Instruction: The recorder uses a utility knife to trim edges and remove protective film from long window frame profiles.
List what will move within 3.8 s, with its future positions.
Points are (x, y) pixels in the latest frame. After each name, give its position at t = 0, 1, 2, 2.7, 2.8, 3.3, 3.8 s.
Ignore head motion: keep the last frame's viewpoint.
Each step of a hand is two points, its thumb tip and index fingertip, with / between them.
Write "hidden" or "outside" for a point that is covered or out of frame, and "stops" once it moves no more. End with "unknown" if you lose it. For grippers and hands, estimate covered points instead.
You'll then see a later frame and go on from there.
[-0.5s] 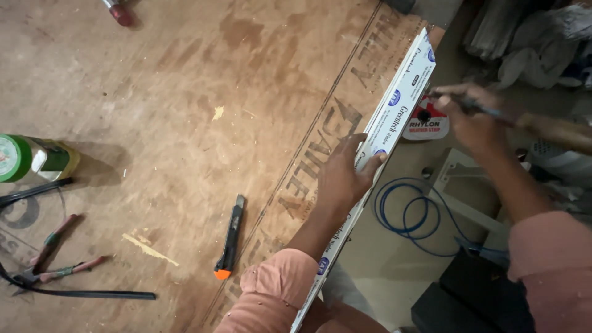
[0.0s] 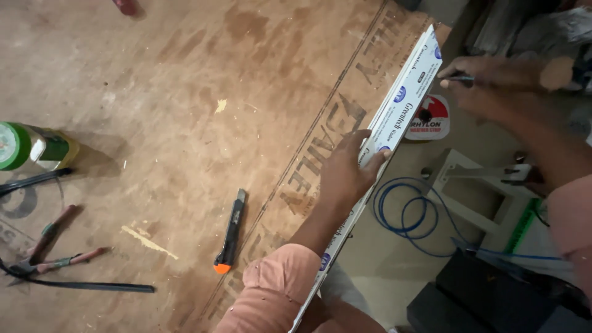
wooden-handled metal tool: (513, 79) (509, 56) (509, 70) (441, 164) (431, 187) (422, 292) (535, 129)
long white window frame profile: (372, 168) (377, 167) (376, 169) (376, 175) (375, 176) (375, 182) (377, 174)
right hand: (447, 86)/(441, 75) (450, 76)/(450, 74) (449, 83)/(449, 81) (405, 161)/(399, 154) (398, 190)/(390, 175) (373, 254)/(369, 241) (455, 101)/(455, 97)

